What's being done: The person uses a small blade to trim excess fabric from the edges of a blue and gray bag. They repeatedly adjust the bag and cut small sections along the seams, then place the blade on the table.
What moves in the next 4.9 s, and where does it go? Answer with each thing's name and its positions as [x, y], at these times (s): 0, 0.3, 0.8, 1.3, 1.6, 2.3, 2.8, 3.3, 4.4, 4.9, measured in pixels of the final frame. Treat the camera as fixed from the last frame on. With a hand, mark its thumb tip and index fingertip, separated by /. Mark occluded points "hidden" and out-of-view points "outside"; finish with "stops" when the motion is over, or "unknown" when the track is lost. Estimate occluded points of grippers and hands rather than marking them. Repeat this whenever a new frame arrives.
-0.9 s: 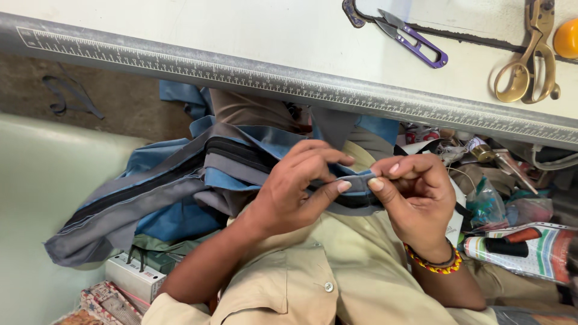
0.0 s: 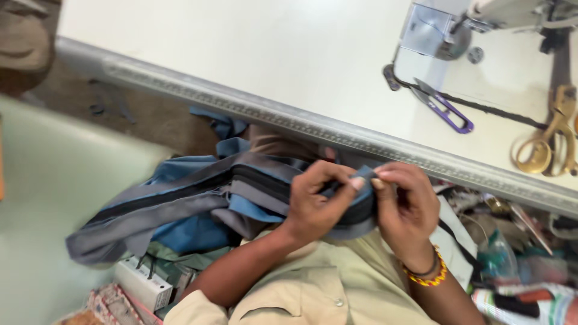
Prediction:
blue and gray zippered bag: [246, 191] [250, 180] [255, 169] [250, 176] [249, 178] [250, 179] [248, 180] [248, 179] [243, 182] [257, 183]
left hand: [358, 185]/[347, 183] [350, 176]/[342, 173] [352, 177]/[351, 177] [357, 181]/[345, 180] [358, 183]/[345, 181] [358, 184]/[346, 184] [348, 180]/[340, 175] [360, 193]/[347, 182] [356, 193]/[356, 181] [361, 213]/[350, 188]
right hand: [376, 181]/[386, 177] [366, 175]/[371, 164] [369, 180]/[373, 167] [375, 189]/[378, 184] [370, 194]/[378, 185] [370, 200]/[373, 191] [365, 193]/[374, 181] [376, 182]/[379, 177] [380, 198]/[379, 192] [370, 187]/[381, 176]

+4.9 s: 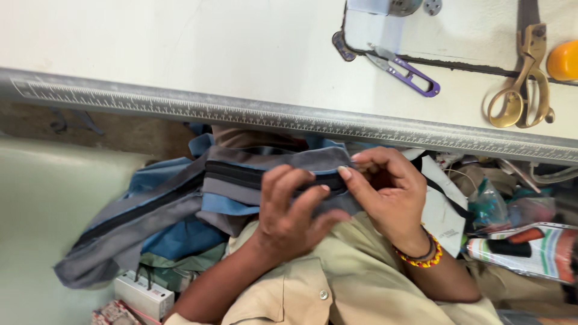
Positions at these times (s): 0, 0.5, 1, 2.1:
blue and gray zippered bag: [224, 188] [227, 189] [227, 191] [216, 201]
left hand: [339, 204]/[323, 181] [298, 173]/[309, 151] [299, 169]/[308, 144] [313, 159]/[307, 153]
right hand: [347, 174]/[358, 161] [306, 182]/[317, 141] [311, 168]/[320, 145] [336, 145]/[349, 139]

